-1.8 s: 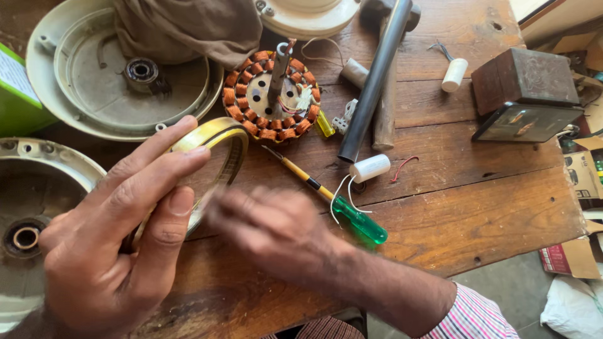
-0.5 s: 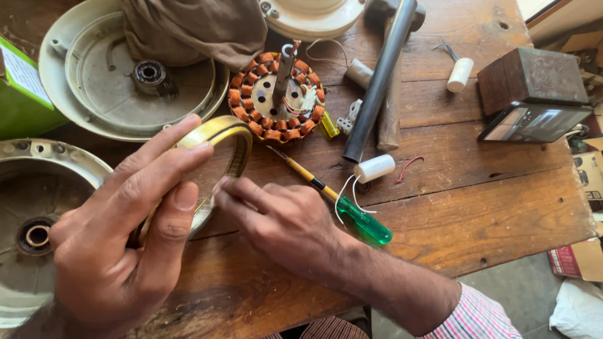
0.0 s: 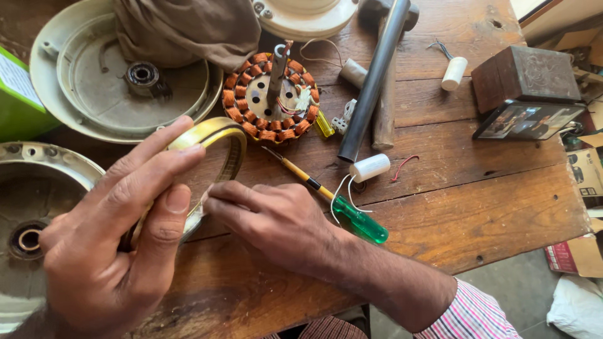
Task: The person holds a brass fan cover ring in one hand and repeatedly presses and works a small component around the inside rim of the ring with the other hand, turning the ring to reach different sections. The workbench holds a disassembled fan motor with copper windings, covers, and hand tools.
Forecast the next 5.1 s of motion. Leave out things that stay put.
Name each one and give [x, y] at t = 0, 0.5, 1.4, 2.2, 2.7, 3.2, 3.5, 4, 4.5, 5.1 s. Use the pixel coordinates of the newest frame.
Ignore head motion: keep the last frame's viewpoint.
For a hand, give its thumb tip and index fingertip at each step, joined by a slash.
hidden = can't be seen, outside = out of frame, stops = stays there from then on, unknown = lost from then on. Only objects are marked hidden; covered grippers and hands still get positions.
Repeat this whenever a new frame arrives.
small piece of sandpaper: [203, 202] [211, 193] stops
right hand: [230, 228]/[204, 204] [231, 218]/[214, 196] stops

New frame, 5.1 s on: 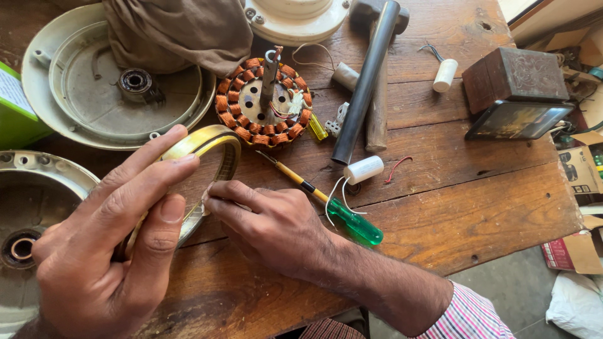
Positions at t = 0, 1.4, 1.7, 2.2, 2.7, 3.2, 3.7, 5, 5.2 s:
small piece of sandpaper: [205, 202] hidden hidden [201, 209] [201, 209] [195, 219] [201, 209] [198, 214] [197, 216]
right hand: [224, 224]/[208, 202] [230, 230]/[207, 209] [228, 236]/[203, 219] [228, 232]/[204, 208] [223, 232]/[204, 211] [224, 240]/[199, 218] [227, 232]/[205, 211] [220, 238]/[202, 215] [223, 231]/[210, 217]

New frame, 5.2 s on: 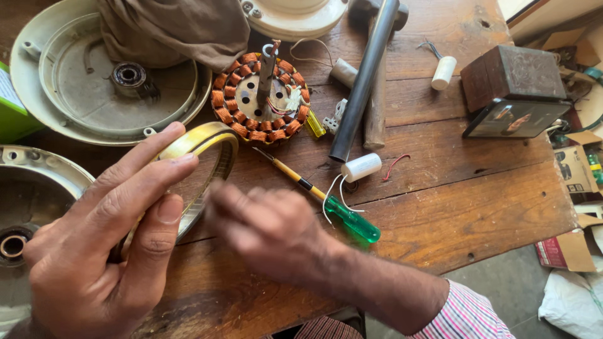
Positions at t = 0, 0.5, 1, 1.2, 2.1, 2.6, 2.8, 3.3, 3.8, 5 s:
brass-coloured fan rotor ring: [182, 188] [182, 190] [181, 189] [182, 190] [177, 187] [178, 187] [178, 185] [180, 188] [178, 186] [176, 202]
small piece of sandpaper: [193, 213] [190, 219] [187, 225] [185, 227] [187, 225] [189, 223] [190, 221] [192, 218] hidden hidden
left hand: [174, 193]/[177, 158] [175, 192]/[178, 158] [175, 193]/[178, 158] [177, 191]/[180, 157] [171, 191]/[168, 156] [171, 191]/[172, 156] [170, 188]/[168, 156] [174, 189]/[176, 155] [177, 184]/[180, 147] [211, 228]/[176, 138]
right hand: [219, 229]/[206, 214] [216, 239]/[196, 216] [224, 231]/[207, 215] [219, 236]/[205, 221] [221, 235]/[202, 219] [218, 229]/[202, 216] [216, 231]/[196, 213] [234, 236]/[223, 222] [234, 220]/[221, 210] [261, 170]/[251, 156]

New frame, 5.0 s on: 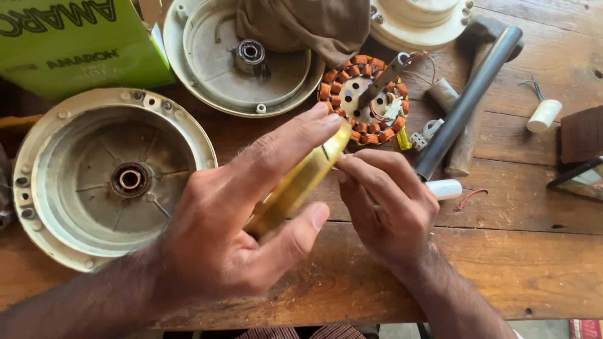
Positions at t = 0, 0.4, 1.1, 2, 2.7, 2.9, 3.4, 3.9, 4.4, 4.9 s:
brass-coloured fan rotor ring: [298, 179] [301, 171] [284, 172] [272, 163] [274, 168] [275, 171] stops
small piece of sandpaper: hidden hidden hidden [284, 183] [295, 176] [295, 176] [296, 177] [296, 177] [308, 165] [308, 164]
left hand: [315, 211]/[321, 122] [309, 198]/[292, 147] [293, 190]/[291, 120] [270, 172]/[261, 112] [271, 179]/[261, 117] [274, 185]/[266, 120] [273, 187]/[267, 121] stops
right hand: [346, 168]/[345, 152] [332, 172]/[332, 152] [305, 227]/[287, 201] [293, 212]/[279, 187] [300, 208]/[288, 182] [297, 205]/[288, 181] [298, 206]/[288, 181] [295, 206]/[289, 182] [304, 200]/[297, 178] [309, 199]/[299, 175]

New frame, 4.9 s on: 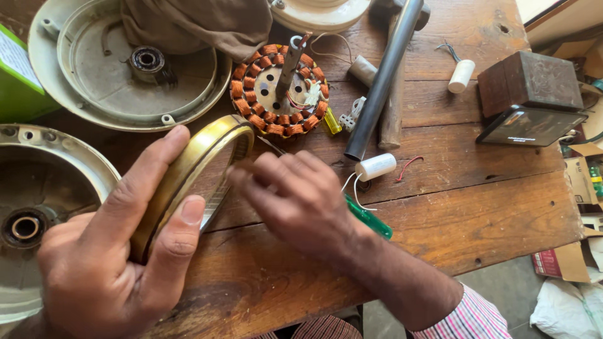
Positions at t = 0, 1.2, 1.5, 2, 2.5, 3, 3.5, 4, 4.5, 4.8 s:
brass-coloured fan rotor ring: [193, 187] [195, 199] [196, 200] [197, 201] stops
small piece of sandpaper: [240, 168] [235, 180] [235, 180] [236, 181] [236, 181] [236, 181] [242, 173] [240, 178] [238, 183] [238, 183]
left hand: [192, 201]/[168, 137] [200, 212]/[177, 146] [200, 216]/[180, 148] [202, 217]/[181, 151] [206, 218]/[183, 151] [206, 220]/[186, 153] [205, 219]/[186, 154] [202, 216]/[183, 150] [205, 220]/[186, 153] [206, 221]/[186, 154]
right hand: [250, 203]/[231, 181] [241, 211]/[226, 185] [239, 212]/[225, 187] [241, 215]/[224, 187] [240, 218]/[226, 190] [240, 216]/[227, 190] [242, 205]/[231, 186] [239, 216]/[217, 192] [240, 220]/[227, 192] [240, 220]/[227, 192]

